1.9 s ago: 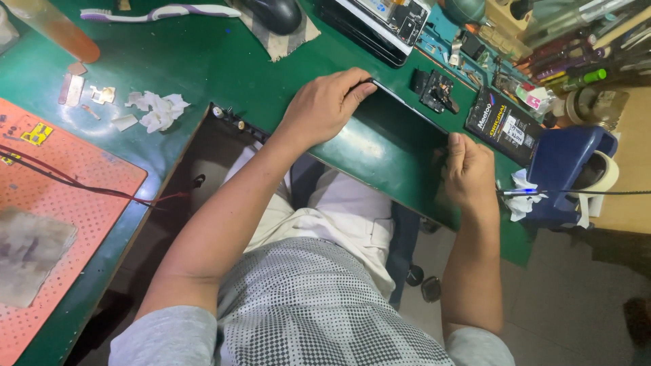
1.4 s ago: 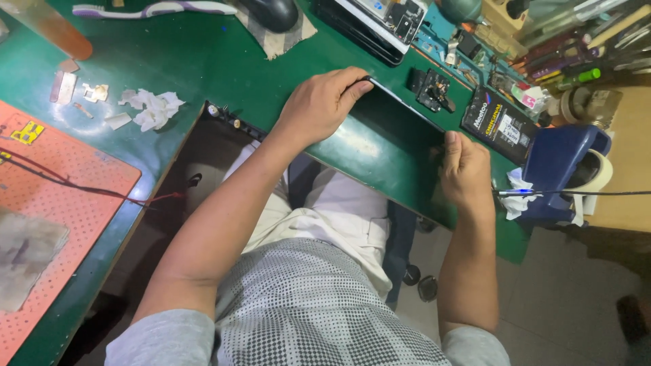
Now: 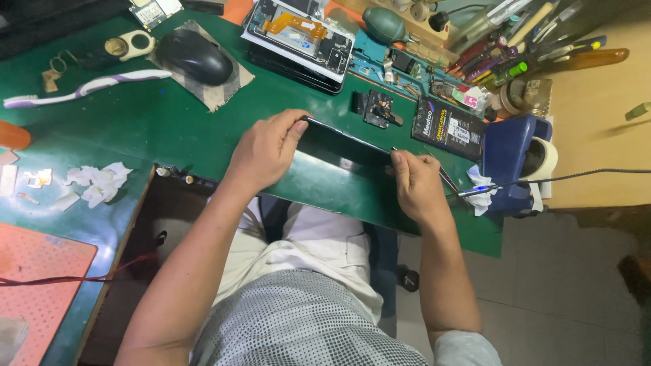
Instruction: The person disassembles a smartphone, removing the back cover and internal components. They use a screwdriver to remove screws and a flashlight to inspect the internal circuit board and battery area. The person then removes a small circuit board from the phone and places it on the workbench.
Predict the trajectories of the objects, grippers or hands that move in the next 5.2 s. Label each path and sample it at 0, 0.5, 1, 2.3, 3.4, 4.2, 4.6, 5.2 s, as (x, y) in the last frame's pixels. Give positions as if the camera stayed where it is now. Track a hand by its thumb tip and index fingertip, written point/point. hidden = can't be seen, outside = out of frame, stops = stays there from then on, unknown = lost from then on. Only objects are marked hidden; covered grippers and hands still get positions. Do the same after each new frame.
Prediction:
opened black smartphone: (348, 138) (336, 167) (340, 165) (326, 159) (320, 170) (339, 177) stops
black multi-head USB cable with blue light: (458, 194) (458, 194) (458, 194) (458, 194) (458, 194) (411, 194) (411, 195) (417, 194)
left hand: (303, 125)/(310, 119) (293, 175)/(302, 136) (298, 178)/(308, 142) (310, 181)/(304, 119) (310, 189)/(305, 129) (317, 192)/(315, 134) stops
right hand: (395, 158)/(387, 166) (371, 201)/(374, 179) (379, 187)/(382, 177) (308, 202)/(315, 163) (315, 221)/(320, 172) (413, 194)/(414, 185) (413, 194)/(414, 186) (420, 194)/(417, 182)

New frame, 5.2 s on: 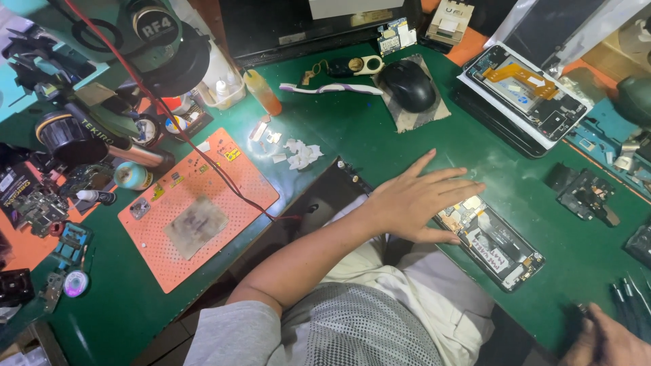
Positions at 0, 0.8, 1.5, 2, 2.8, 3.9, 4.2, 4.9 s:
opened black smartphone: (491, 242) (491, 242) (498, 231) (499, 231) (500, 231) (491, 231) (490, 231) (486, 231)
small phone circuit board: (463, 217) (463, 217) (478, 203) (482, 204) (482, 204) (468, 205) (468, 205) (458, 204)
black multi-head USB cable with blue light: (588, 314) (591, 324) (629, 336) (642, 326) (641, 329) outside outside (598, 330)
left hand: (461, 242)/(484, 186) (458, 241)/(483, 187) (504, 300)/(529, 260) (517, 314)/(552, 274) (519, 314)/(556, 273) (506, 326)/(542, 276) (502, 327)/(543, 277) (482, 319)/(530, 271)
right hand: (594, 317)/(595, 300) (577, 318)/(596, 310) (560, 299)/(566, 292) (558, 284)/(562, 276) (550, 281)/(553, 275) (558, 284)/(560, 280) (556, 286)/(559, 280) (535, 277)/(541, 276)

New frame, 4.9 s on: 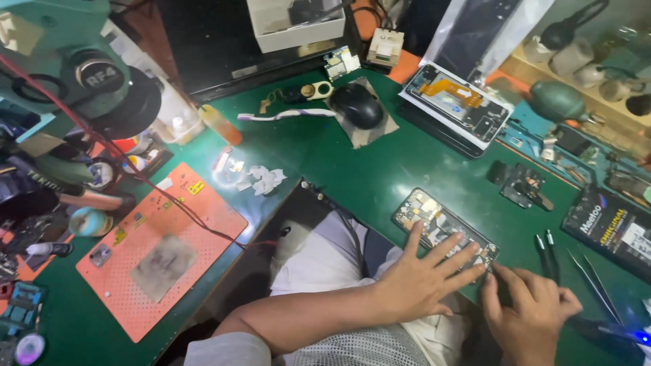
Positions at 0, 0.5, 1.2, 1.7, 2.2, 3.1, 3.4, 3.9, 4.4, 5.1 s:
black multi-head USB cable with blue light: (549, 310) (502, 286) (502, 287) (504, 287) (505, 288) (505, 287) (505, 287) (505, 288) (565, 313) (580, 308)
left hand: (453, 318)/(486, 266) (445, 311)/(483, 266) (448, 300)/(483, 266) (449, 304)/(485, 266) (451, 298)/(485, 267) (451, 298)/(485, 267) (449, 298)/(485, 267) (449, 298)/(485, 267) (449, 293)/(487, 265) (453, 303)/(495, 265)

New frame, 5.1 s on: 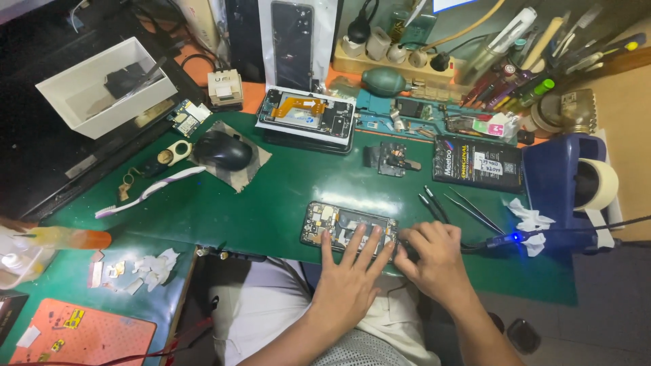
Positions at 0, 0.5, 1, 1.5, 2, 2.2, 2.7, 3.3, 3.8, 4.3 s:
opened black smartphone: (349, 231) (347, 230) (344, 233) (345, 248) (299, 322) (310, 328) (310, 321) (427, 174) (458, 88) (443, 80)
small phone circuit board: (320, 222) (320, 221) (317, 224) (320, 235) (286, 288) (305, 301) (309, 295) (435, 119) (465, 53) (455, 57)
left hand: (380, 290)/(393, 242) (371, 287)/(388, 243) (354, 299)/(352, 261) (295, 298)/(273, 261) (249, 327)/(334, 280) (266, 343)/(338, 308) (287, 346)/(331, 284) (446, 179)/(467, 141) (472, 93)/(491, 71) (453, 92)/(464, 62)
right hand: (399, 245)/(400, 240) (412, 251)/(415, 244) (364, 268)/(370, 214) (358, 286)/(375, 238) outside/(347, 364) outside outside (451, 271)/(513, 270) (454, 157)/(497, 164) (447, 110)/(462, 120)

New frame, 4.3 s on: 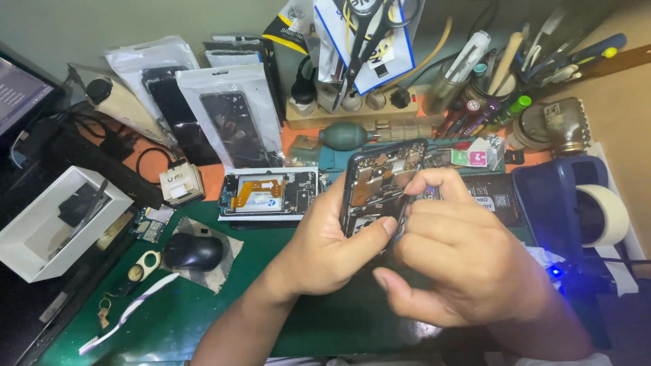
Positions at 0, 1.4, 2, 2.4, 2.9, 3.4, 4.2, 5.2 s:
opened black smartphone: (378, 201) (378, 201) (359, 190) (354, 196) (359, 196) (362, 212) stops
small phone circuit board: (387, 171) (394, 177) (372, 167) (357, 156) (361, 154) (368, 170) (375, 171) (370, 166)
left hand: (391, 217)/(399, 172) (385, 229)/(394, 153) (378, 211)/(381, 158) (369, 200)/(389, 164) (370, 212)/(387, 155) (350, 199)/(389, 148) (365, 205)/(394, 167) (351, 201)/(387, 166)
right hand: (379, 266)/(403, 266) (396, 303)/(407, 293) (415, 284)/(406, 269) (409, 209)/(416, 223) (427, 244)/(413, 241) (403, 158)/(401, 143) (401, 160)/(402, 150) (386, 178)/(399, 171)

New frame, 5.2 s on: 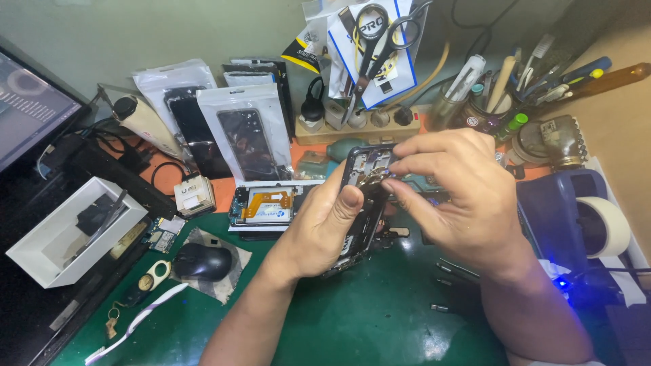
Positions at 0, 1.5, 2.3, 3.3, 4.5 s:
opened black smartphone: (364, 211) (326, 314) (333, 291) (318, 265) (318, 265)
small phone circuit board: (371, 168) (427, 199) (413, 221) (377, 149) (382, 162)
left hand: (355, 194)/(387, 170) (345, 334)/(335, 257) (335, 313)/(347, 246) (371, 187)/(352, 123) (360, 165)/(347, 184)
right hand: (386, 178)/(398, 171) (459, 207)/(442, 192) (438, 224)/(434, 169) (396, 183)/(410, 117) (398, 179)/(409, 177)

